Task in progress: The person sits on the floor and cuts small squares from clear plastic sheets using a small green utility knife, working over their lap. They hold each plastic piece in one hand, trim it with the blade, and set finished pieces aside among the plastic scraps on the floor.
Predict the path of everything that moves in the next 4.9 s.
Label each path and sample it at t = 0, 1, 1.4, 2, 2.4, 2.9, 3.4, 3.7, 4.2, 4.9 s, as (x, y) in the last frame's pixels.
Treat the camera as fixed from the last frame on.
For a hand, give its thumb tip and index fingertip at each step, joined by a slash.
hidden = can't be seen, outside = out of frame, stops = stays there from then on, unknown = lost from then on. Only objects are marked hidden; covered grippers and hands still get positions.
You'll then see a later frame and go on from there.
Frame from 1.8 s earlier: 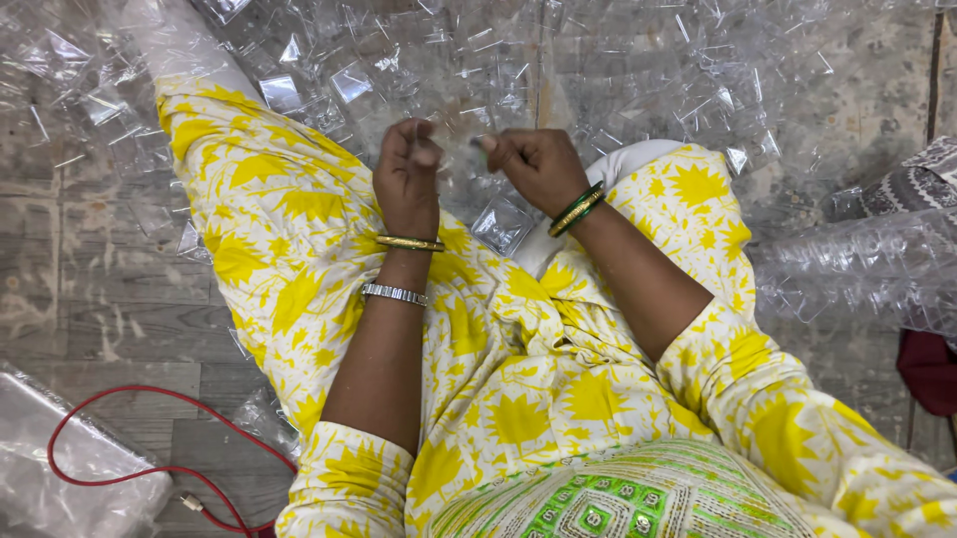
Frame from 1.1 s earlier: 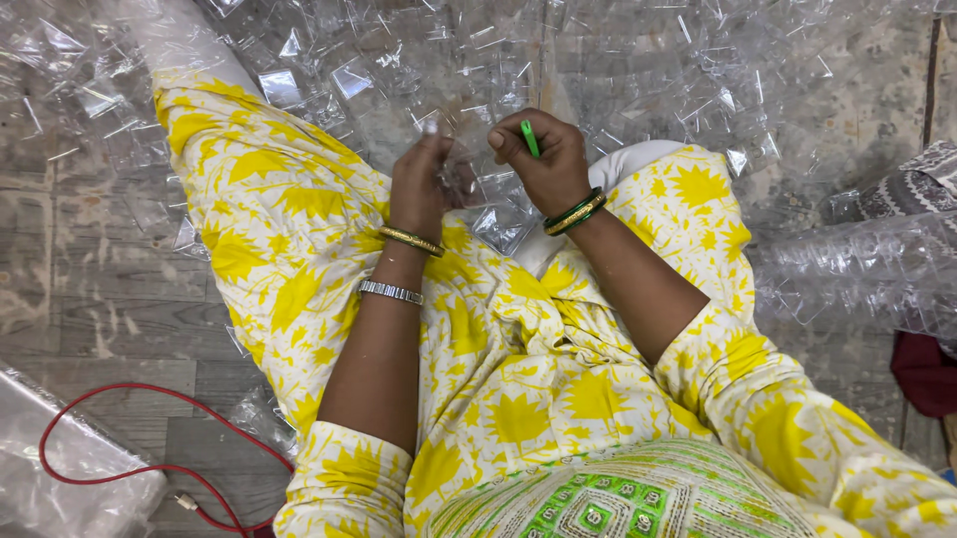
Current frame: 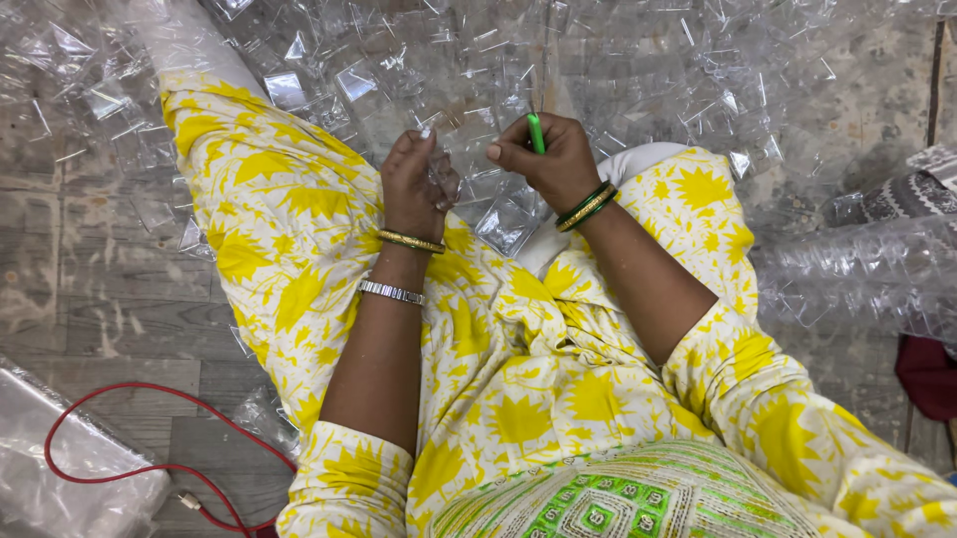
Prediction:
green utility knife: (535, 133) (527, 140) (523, 147) (492, 148) (489, 152) (504, 149) (519, 146) (507, 159) (453, 197) (541, 151)
small clear plastic piece: (444, 167) (454, 181) (448, 168) (445, 167) (435, 170) (423, 167) (444, 175) (420, 171) (425, 167) (476, 156)
left hand: (421, 132)/(425, 145) (438, 153)/(439, 169) (430, 144)/(433, 160) (421, 139)/(427, 151) (404, 134)/(414, 155) (394, 137)/(407, 152) (424, 136)/(431, 143) (385, 131)/(398, 147) (383, 129)/(401, 146) (453, 141)/(459, 160)
right hand: (495, 147)/(504, 150) (500, 148)/(503, 156) (493, 157)/(503, 167) (497, 140)/(501, 173) (493, 145)/(495, 180) (488, 151)/(483, 182) (485, 151)/(501, 164) (489, 150)/(485, 176) (476, 175)/(471, 199) (505, 141)/(507, 140)

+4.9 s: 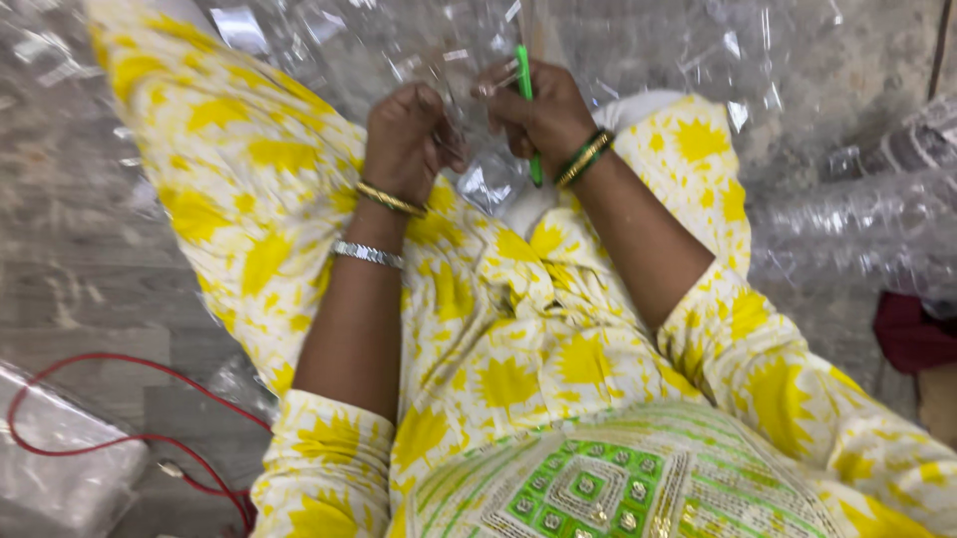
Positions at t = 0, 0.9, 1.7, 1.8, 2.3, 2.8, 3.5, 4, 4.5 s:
green utility knife: (528, 102) (550, 72) (544, 58) (519, 51) (493, 60) (542, 62) (536, 65) (544, 50) (560, 78)
small clear plastic piece: (458, 108) (485, 103) hidden hidden hidden hidden hidden hidden hidden
small clear plastic piece: hidden hidden hidden hidden hidden (458, 87) (448, 83) (452, 101) (493, 115)
left hand: (433, 90)/(440, 112) (441, 78)/(442, 135) (500, 140)/(498, 142) (509, 155)/(500, 143) (436, 99)/(439, 114) (423, 83)/(432, 77) (403, 74)/(422, 87) (418, 87)/(440, 90) (425, 73)/(465, 97)
right hand: (490, 91)/(492, 90) (516, 87)/(517, 83) (530, 65)/(519, 41) (516, 65)/(509, 29) (515, 64)/(501, 42) (503, 45)/(497, 59) (483, 63)/(484, 60) (493, 55)/(495, 35) (529, 77)/(527, 70)

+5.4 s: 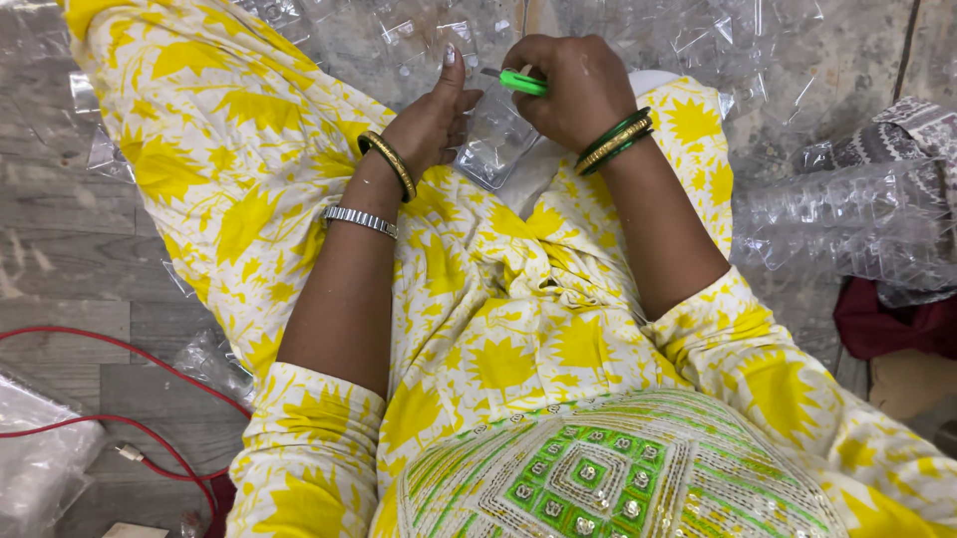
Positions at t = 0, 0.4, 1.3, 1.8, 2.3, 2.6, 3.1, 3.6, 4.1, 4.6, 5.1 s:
green utility knife: (522, 82) (507, 20) (523, 96) (533, 117) (536, 115) (533, 107) (542, 118) (476, 28) (515, 31) (510, 4) (471, 44)
small clear plastic piece: (486, 117) (486, 121) (487, 133) (500, 136) (503, 137) (503, 141) (507, 151) hidden hidden hidden hidden
small clear plastic piece: hidden hidden hidden hidden hidden hidden hidden (448, 54) (437, 64) (411, 81) (415, 95)
left hand: (450, 53)/(487, 101) (395, 35)/(430, 57) (481, 132)/(491, 117) (494, 136)/(505, 119) (493, 137)/(504, 119) (493, 141)/(505, 124) (495, 149)/(508, 132) (447, 92)/(449, 93) (386, 44)/(409, 38) (366, 48)/(405, 69) (383, 55)/(416, 84)
right hand: (515, 103)/(511, 75) (491, 43)/(497, 36) (511, 136)/(525, 118) (529, 133)/(532, 120) (524, 140)/(535, 123) (528, 125)/(534, 116) (540, 148)/(547, 134) (472, 52)/(465, 7) (474, 48)/(477, 53) outside/(489, 32) (487, 21)/(475, 62)

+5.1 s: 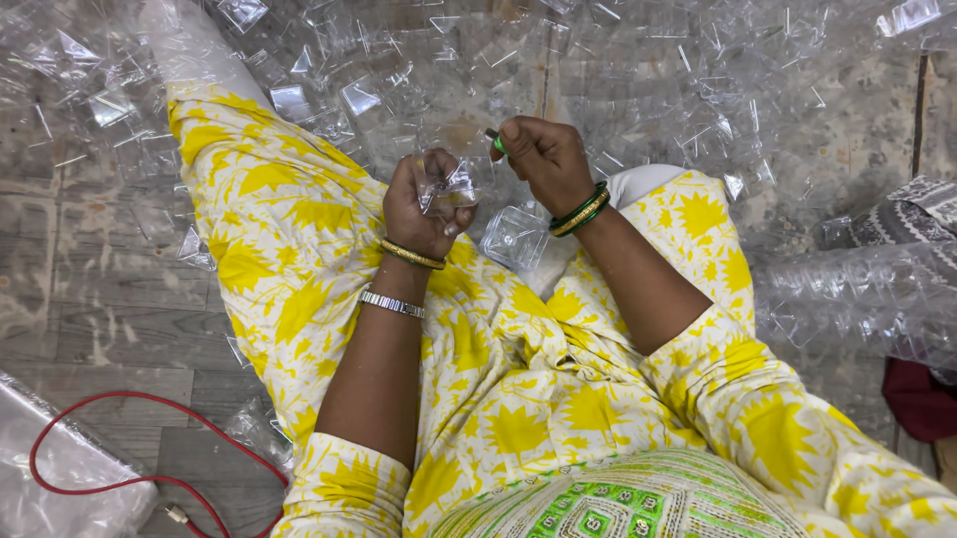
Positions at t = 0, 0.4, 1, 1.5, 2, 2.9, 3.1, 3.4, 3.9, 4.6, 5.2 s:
green utility knife: (496, 143) (482, 156) (477, 150) (478, 143) (475, 151) (521, 154) (531, 147) (483, 151) (520, 148) (557, 132) (530, 145)
small clear plastic piece: (447, 185) (440, 182) (440, 181) (421, 172) (420, 163) (437, 177) (432, 180) (427, 178) (432, 170) (466, 161) (458, 155)
left hand: (421, 153)/(448, 176) (410, 155)/(436, 171) (411, 155)/(436, 170) (391, 152)/(414, 162) (379, 148)/(413, 157) (408, 148)/(427, 153) (399, 147)/(414, 155) (396, 149)/(410, 162) (394, 148)/(415, 147) (440, 147)/(443, 143) (467, 161)/(449, 158)
right hand: (509, 126)/(500, 157) (488, 151)/(488, 170) (482, 152)/(499, 176) (483, 137)/(488, 175) (478, 145)/(485, 187) (482, 155)/(499, 159) (488, 150)/(501, 160) (493, 143)/(494, 163) (484, 153)/(499, 161) (519, 121)/(516, 112) (489, 155)/(499, 152)

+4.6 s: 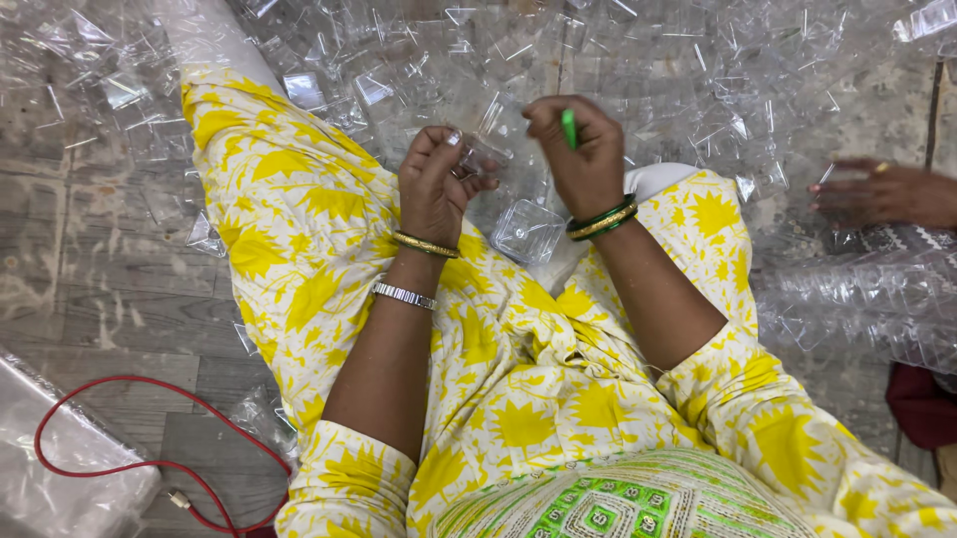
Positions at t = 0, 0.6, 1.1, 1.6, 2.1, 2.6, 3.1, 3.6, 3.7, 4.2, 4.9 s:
green utility knife: (570, 129) (541, 141) (538, 145) (528, 149) (518, 144) (553, 120) (545, 149) (549, 147) (554, 144) (516, 162) (508, 165)
small clear plastic piece: (477, 155) (469, 149) (469, 156) (471, 154) (468, 154) (464, 149) (471, 154) (469, 153) (465, 148) (456, 146) (453, 149)
left hand: (451, 140)/(454, 136) (478, 155)/(460, 151) (452, 145)/(449, 140) (454, 147)/(454, 119) (446, 151)/(447, 120) (446, 150)/(442, 119) (460, 155)/(449, 120) (462, 155)/(446, 116) (452, 148)/(440, 114) (456, 147)/(438, 105) (451, 137)/(441, 109)
right hand: (532, 116)/(529, 107) (500, 150)/(510, 147) (501, 161)/(499, 160) (498, 161)/(494, 162) (488, 161)/(486, 161) (516, 121)/(520, 133) (505, 153)/(499, 149) (508, 153)/(503, 145) (512, 140)/(508, 136) (477, 201)/(527, 176) (471, 190)/(522, 179)

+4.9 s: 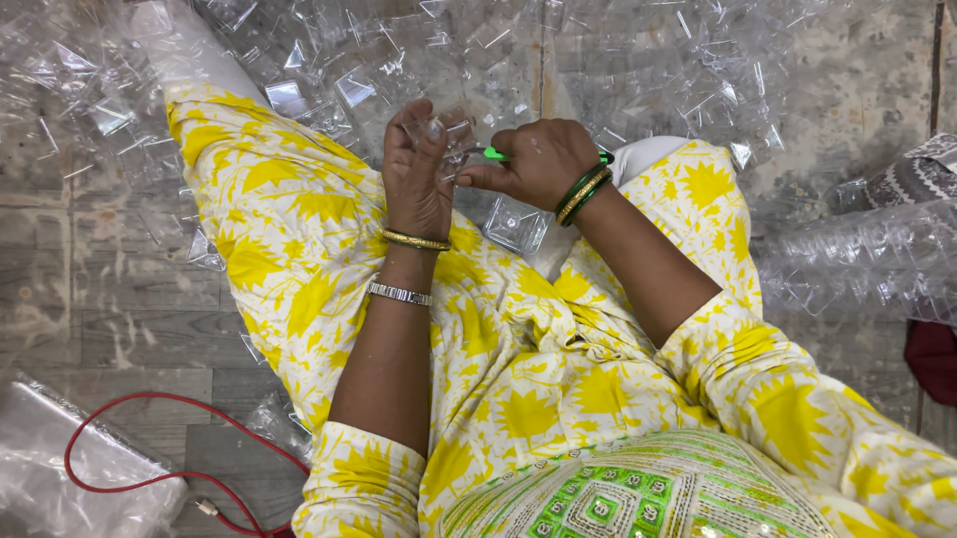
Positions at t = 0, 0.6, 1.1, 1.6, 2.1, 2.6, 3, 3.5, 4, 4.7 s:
green utility knife: (498, 154) (492, 157) (493, 157) (491, 155) (493, 149) (494, 150) (493, 134) (497, 140) (525, 118) (527, 120)
left hand: (437, 131)/(425, 104) (427, 129)/(422, 110) (434, 130)/(421, 104) (445, 134)/(420, 101) (437, 135)/(417, 100) (433, 135)/(414, 103) (416, 133)/(412, 107) (419, 131)/(415, 105) (466, 160)/(437, 100) (453, 145)/(427, 128)
right hand: (463, 182)/(514, 166) (458, 183)/(504, 176) (456, 181)/(507, 172) (457, 184)/(509, 168) (457, 186)/(504, 161) (458, 193)/(510, 164) (461, 157)/(502, 152) (464, 156)/(510, 162) (490, 132)/(490, 127) (491, 145)/(487, 133)

